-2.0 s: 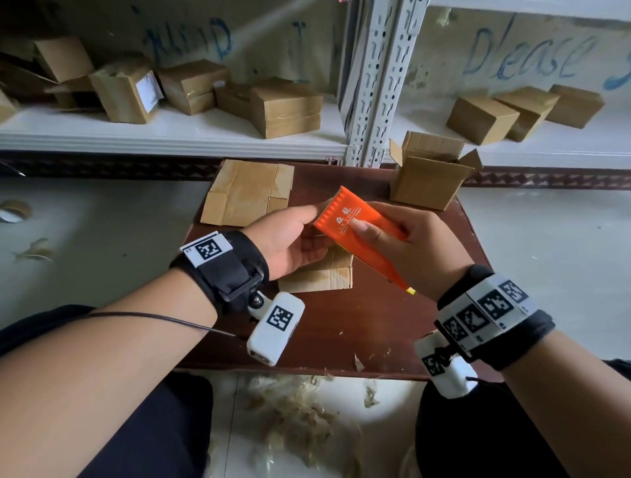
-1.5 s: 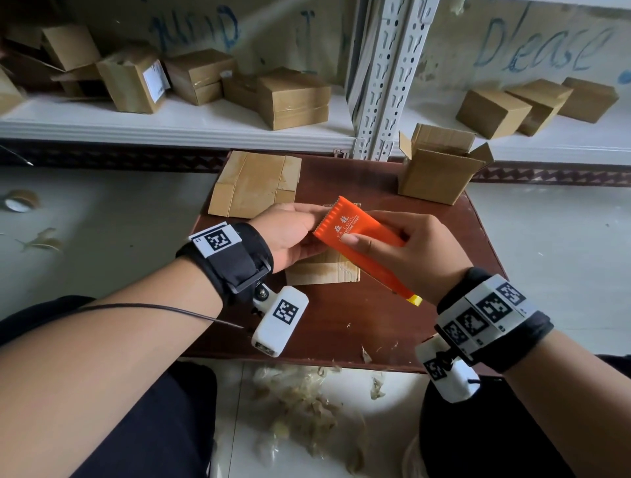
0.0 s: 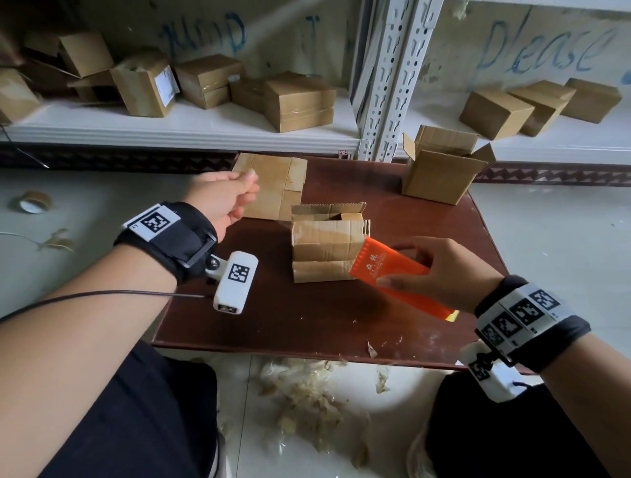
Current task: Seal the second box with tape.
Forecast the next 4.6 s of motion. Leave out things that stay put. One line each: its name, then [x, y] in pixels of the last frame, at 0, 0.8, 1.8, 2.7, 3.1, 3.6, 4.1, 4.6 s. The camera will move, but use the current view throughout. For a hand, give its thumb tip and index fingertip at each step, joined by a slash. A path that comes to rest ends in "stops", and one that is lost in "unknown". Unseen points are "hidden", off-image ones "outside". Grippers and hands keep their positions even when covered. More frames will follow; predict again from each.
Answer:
orange tape dispenser with yellow roll: [402, 278] [424, 266] [423, 268] [412, 262] [417, 269] stops
strip of clear tape: [308, 213] [335, 201] [323, 195] [352, 208] [321, 183] [353, 200] [356, 199] [352, 190]
left hand: [254, 173]/[255, 177] [283, 152]/[286, 154] [253, 129]/[256, 131] [350, 183]/[355, 182] [321, 153]/[322, 155] [347, 173]/[353, 179] [341, 168]/[348, 175] [333, 159]/[337, 164]
right hand: [381, 280]/[383, 248] [401, 256]/[410, 257] [404, 263]/[406, 247] [402, 237]/[432, 245] [396, 213]/[409, 208] [367, 195]/[340, 185] [354, 186]/[350, 214] [350, 182]/[364, 209]

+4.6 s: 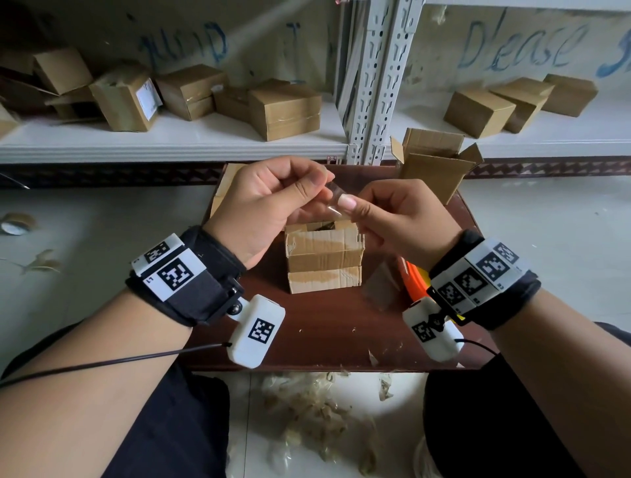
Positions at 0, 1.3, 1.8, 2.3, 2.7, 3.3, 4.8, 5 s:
small brown cardboard box: [324, 256] [324, 256] [324, 256] [324, 256] [326, 254] [336, 294] [324, 310] [322, 310]
strip of clear tape: [345, 204] [338, 190] [333, 196] [332, 192] [335, 202] [323, 250] [299, 281] [296, 280]
left hand: [324, 175]/[328, 179] [310, 182]/[311, 169] [309, 190]/[302, 162] [303, 172]/[297, 166] [314, 232]/[297, 205] [321, 299]/[313, 273] [309, 294]/[292, 274] [293, 270]/[281, 287]
right hand: [342, 197]/[357, 222] [340, 196]/[345, 202] [341, 202]/[342, 198] [347, 194]/[349, 200] [348, 201]/[355, 214] [333, 249]/[343, 258] [305, 282]/[321, 292] [303, 279]/[323, 291]

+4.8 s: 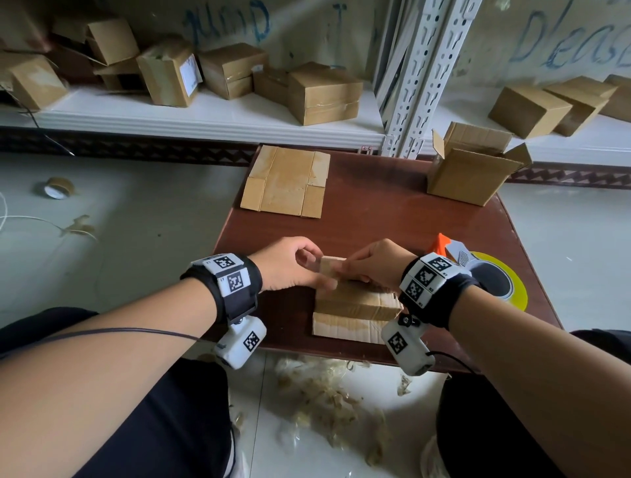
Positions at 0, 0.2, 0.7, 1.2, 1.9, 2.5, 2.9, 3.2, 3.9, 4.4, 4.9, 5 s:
strip of clear tape: [330, 268] [327, 267] [320, 265] [317, 265] [321, 273] [325, 270] [326, 268] [322, 264] [323, 266] [326, 268] stops
left hand: [341, 281]/[323, 260] [325, 256]/[311, 271] [308, 251]/[306, 266] [303, 254]/[305, 267] [304, 271]/[303, 281] [312, 265]/[309, 279] [314, 262]/[312, 280] [298, 253]/[306, 266] [301, 265]/[307, 272] [315, 263]/[308, 276] [314, 259]/[308, 280] [324, 253]/[306, 280]
right hand: [336, 270]/[352, 281] [334, 266]/[355, 280] [324, 258]/[353, 282] [323, 263]/[355, 280] [328, 268]/[359, 279] [329, 261]/[356, 275] [329, 261]/[355, 275] [328, 264]/[358, 275] [330, 263]/[359, 275] [329, 265]/[360, 275] [331, 260]/[360, 275] [332, 258]/[357, 275]

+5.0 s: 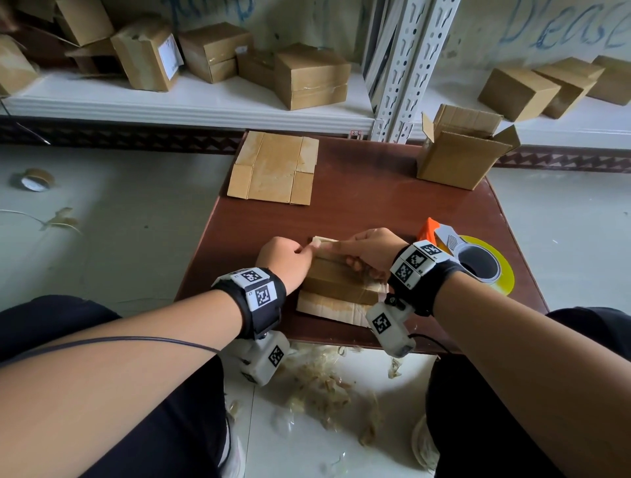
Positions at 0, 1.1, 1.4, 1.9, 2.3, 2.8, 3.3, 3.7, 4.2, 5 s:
small brown cardboard box: [341, 281] [343, 277] [345, 279] [357, 273] [337, 280] [336, 283] [338, 282] [341, 279] [345, 277] [351, 279]
strip of clear tape: [319, 252] [356, 272] [362, 273] [372, 264] [360, 253] [336, 244] [370, 243] [380, 252] [384, 246] [349, 237]
left hand: [313, 240]/[295, 267] [314, 237]/[292, 265] [317, 240]/[323, 242] [351, 288]/[334, 258] [318, 296]/[317, 242] [318, 299]/[313, 238] [333, 302]/[313, 243] [337, 297]/[311, 232] [344, 285]/[321, 243] [353, 287]/[323, 242]
right hand: [320, 245]/[347, 261] [382, 290]/[403, 297] [397, 285]/[412, 295] [408, 264]/[424, 276] [386, 251]/[392, 261] [352, 233]/[357, 240] [382, 230]/[399, 245] [398, 245]/[427, 256] [402, 232]/[430, 244] [361, 227]/[385, 235]

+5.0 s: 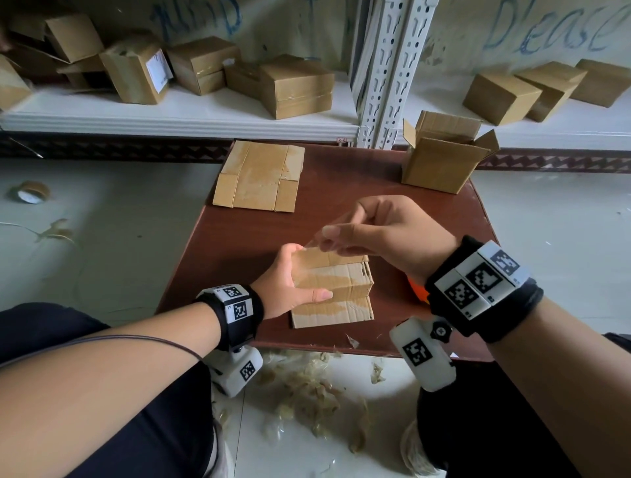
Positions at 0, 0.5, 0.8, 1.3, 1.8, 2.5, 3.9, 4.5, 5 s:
small brown cardboard box: [331, 285] [325, 284] [322, 283] [322, 283] [322, 287] [321, 286] [322, 226] [332, 194] [325, 171]
strip of clear tape: [315, 243] [353, 244] [352, 248] [345, 256] [344, 261] [341, 263] [338, 214] [337, 180] [326, 168]
left hand: [331, 292]/[305, 248] [321, 297]/[294, 254] [322, 298]/[288, 252] [321, 297]/[287, 253] [318, 305]/[288, 263] [315, 305]/[283, 264] [327, 250]/[276, 198] [336, 217]/[282, 177] [346, 221]/[292, 194]
right hand: [327, 234]/[350, 241] [373, 227]/[391, 241] [375, 233]/[395, 245] [376, 234]/[391, 248] [375, 239]/[387, 250] [374, 238]/[381, 250] [378, 178]/[377, 188] [395, 143]/[388, 151] [340, 180]/[330, 175]

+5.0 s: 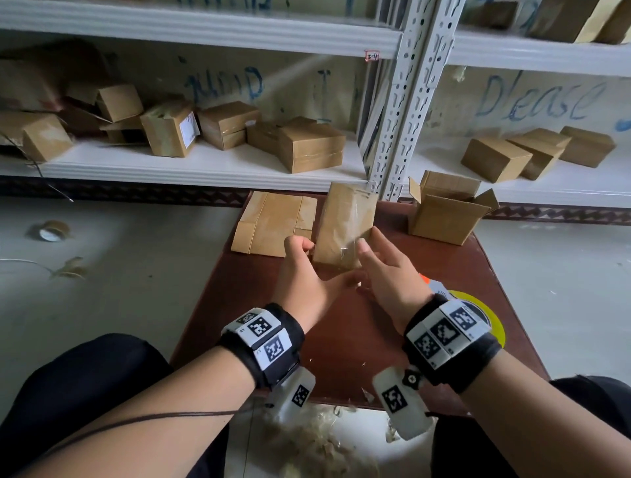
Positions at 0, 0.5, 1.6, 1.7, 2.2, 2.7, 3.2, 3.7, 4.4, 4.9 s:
small brown cardboard box: [344, 229] [350, 223] [370, 233] [368, 235] [362, 237] [361, 239] [357, 263] [358, 257] [353, 277] [340, 286]
strip of clear tape: [345, 227] [355, 223] [344, 220] [332, 223] [319, 238] [319, 231] [329, 245] [325, 247] [331, 258] [317, 236]
left hand: [364, 275]/[312, 248] [351, 254]/[317, 218] [340, 278]/[335, 247] [340, 273]/[341, 249] [311, 222]/[315, 227] [316, 247]/[313, 208] [327, 251]/[331, 236] [306, 261]/[331, 227] [323, 254]/[330, 251] [307, 235]/[308, 235]
right hand: [358, 238]/[348, 232] [355, 254]/[370, 223] [358, 263]/[375, 236] [355, 266]/[376, 240] [362, 277]/[377, 286] [362, 277]/[380, 287] [344, 298]/[357, 298] [349, 296]/[353, 295] [339, 306]/[340, 279] [349, 266]/[349, 281]

